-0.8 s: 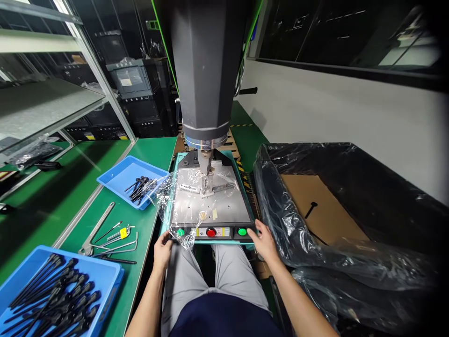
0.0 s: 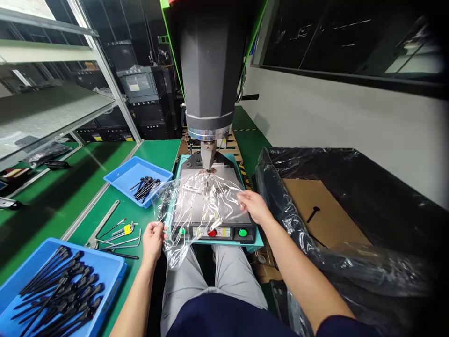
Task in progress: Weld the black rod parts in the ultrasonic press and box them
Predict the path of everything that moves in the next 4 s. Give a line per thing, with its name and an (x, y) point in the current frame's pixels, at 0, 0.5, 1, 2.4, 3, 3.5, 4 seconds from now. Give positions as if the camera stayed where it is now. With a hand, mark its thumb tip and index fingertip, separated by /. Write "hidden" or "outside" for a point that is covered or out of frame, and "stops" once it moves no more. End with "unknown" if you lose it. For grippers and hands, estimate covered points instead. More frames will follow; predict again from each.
clear plastic film: (195, 212) (201, 254) (199, 246) stops
black rod with round head: hidden (209, 176) (209, 176) (195, 229) (192, 228) (192, 225) (190, 220)
left hand: (163, 223)/(161, 225) (171, 249)/(170, 251) (170, 247)/(164, 242) (187, 227)/(187, 220) (184, 227)/(185, 221) (184, 225)/(185, 222) (188, 220)/(185, 218)
right hand: (236, 196)/(237, 198) (249, 250)/(251, 253) (235, 199)/(236, 193) (188, 224)/(187, 219) (184, 229)/(188, 219) (183, 229)/(190, 216) (181, 229)/(187, 212)

